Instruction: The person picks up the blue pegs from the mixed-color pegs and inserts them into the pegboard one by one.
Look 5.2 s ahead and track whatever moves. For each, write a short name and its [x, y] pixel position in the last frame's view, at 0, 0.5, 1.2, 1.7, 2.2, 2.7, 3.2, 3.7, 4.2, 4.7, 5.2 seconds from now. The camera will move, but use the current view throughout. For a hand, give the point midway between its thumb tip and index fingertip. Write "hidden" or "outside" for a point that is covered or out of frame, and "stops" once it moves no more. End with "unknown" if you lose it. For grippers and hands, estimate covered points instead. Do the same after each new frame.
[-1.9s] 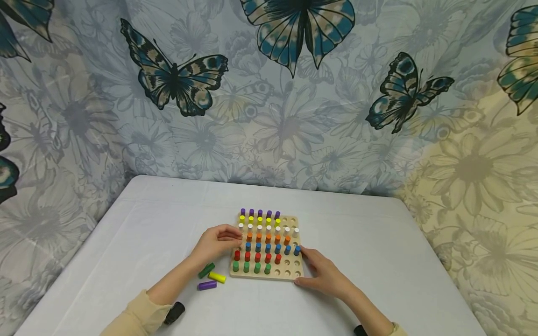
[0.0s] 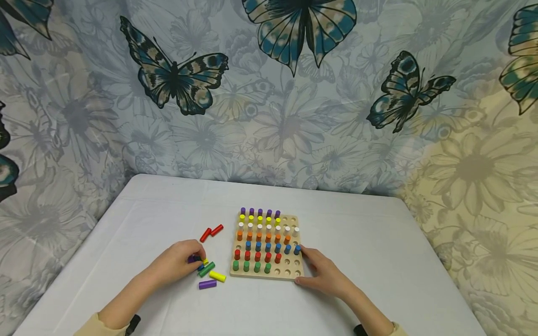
blue peg: [198, 259] [199, 263] [202, 265] [201, 262] [208, 256] [222, 249] [229, 243] [237, 238] [240, 238] [240, 240] hidden
left hand: [210, 263] [208, 268] [211, 268] [211, 266] [219, 260] [231, 252] [237, 244] [244, 238] [248, 237] [248, 240] unknown

